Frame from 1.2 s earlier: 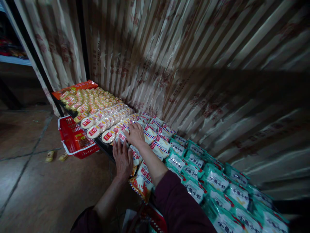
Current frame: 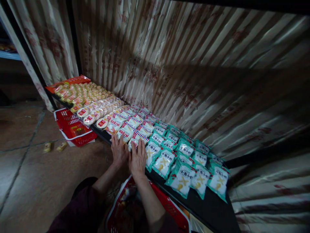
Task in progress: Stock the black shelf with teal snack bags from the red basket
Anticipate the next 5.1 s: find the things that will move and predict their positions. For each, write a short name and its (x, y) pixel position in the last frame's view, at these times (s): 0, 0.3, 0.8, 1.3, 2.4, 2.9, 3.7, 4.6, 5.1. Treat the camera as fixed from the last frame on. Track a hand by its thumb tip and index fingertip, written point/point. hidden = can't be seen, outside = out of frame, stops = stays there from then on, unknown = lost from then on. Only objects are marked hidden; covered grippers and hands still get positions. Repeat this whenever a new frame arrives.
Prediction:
left hand: (124, 144)/(122, 135) (125, 143)/(124, 134) (124, 141)/(123, 133) (127, 142)/(123, 134) (129, 143)/(124, 134) (129, 143)/(124, 134) (139, 149)/(135, 138) stops
right hand: (132, 152)/(132, 143) (132, 152)/(133, 142) (134, 148)/(134, 139) (133, 148)/(136, 138) (134, 150)/(137, 139) (136, 152)/(138, 141) (145, 160)/(147, 150) stops

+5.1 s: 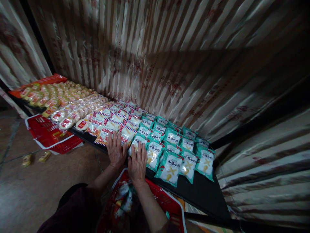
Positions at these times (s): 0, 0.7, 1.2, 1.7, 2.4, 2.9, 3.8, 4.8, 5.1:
left hand: (125, 143)/(120, 133) (126, 146)/(122, 135) (141, 161)/(143, 150) (140, 159)/(143, 149) (145, 163)/(149, 152) (161, 184)/(169, 173) (163, 181)/(170, 171) (163, 191)/(175, 184) (160, 192)/(169, 182)
right hand: (131, 157)/(132, 146) (133, 159)/(134, 148) (143, 164)/(149, 153) (146, 167)/(149, 155) (149, 169)/(151, 158) (170, 182)/(181, 172) (168, 179)/(179, 170) (176, 187)/(184, 177) (178, 191)/(186, 179)

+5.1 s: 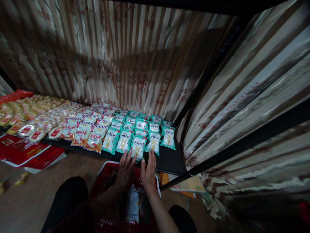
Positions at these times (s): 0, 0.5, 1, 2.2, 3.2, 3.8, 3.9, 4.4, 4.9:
left hand: (132, 167)/(135, 157) (107, 148)/(102, 140) (107, 146)/(102, 138) (136, 165)/(137, 153) (138, 166)/(141, 154) (139, 164)/(142, 153) (139, 164)/(142, 153) (140, 162)/(144, 152) (141, 159)/(142, 148)
right hand: (144, 161)/(150, 151) (139, 158)/(144, 147) (137, 156)/(142, 146) (148, 157)/(154, 148) (146, 153)/(150, 144) (150, 152)/(152, 144) (150, 149)/(151, 141) (148, 136)/(148, 131) (149, 142)/(150, 135)

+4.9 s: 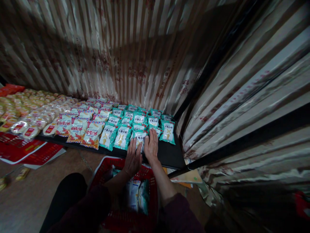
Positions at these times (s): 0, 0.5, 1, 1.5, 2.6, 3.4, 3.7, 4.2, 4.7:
teal snack bag: (139, 142) (139, 142) (139, 141) (139, 140) (137, 135) stops
left hand: (140, 154)/(141, 143) (140, 154)/(141, 143) (142, 152)/(141, 142) (144, 150)/(142, 139) (151, 151)/(152, 142) (149, 150)/(150, 139) (150, 150)/(152, 140) (149, 153)/(150, 141) (145, 146)/(146, 136)
right hand: (148, 137)/(150, 129) (151, 140)/(159, 133) (151, 141)/(158, 133) (151, 143)/(157, 134) (154, 148)/(157, 140) (153, 143)/(160, 138) stops

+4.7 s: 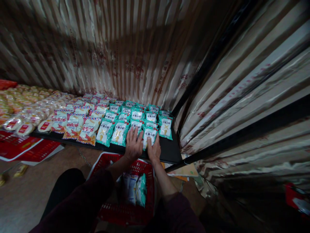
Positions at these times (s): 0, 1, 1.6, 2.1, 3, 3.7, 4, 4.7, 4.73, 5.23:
left hand: (142, 142)/(143, 132) (139, 128)/(138, 121) (142, 116)/(143, 113) (143, 119)/(143, 113) (144, 120)/(144, 114) (147, 143)/(148, 132) (146, 146)/(148, 136) (148, 150)/(150, 139) stops
right hand: (149, 138)/(157, 133) (149, 138)/(156, 134) (149, 138)/(156, 134) (149, 138)/(156, 134) (149, 138)/(156, 134) (152, 139)/(156, 134) (153, 137)/(156, 133) (156, 132)/(157, 129) (156, 133)/(157, 129) (153, 139)/(156, 134)

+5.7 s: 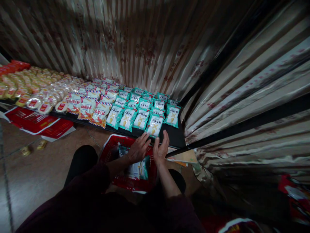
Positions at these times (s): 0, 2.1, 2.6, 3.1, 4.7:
teal snack bag: (134, 168) hidden (134, 161) (136, 158) (137, 156)

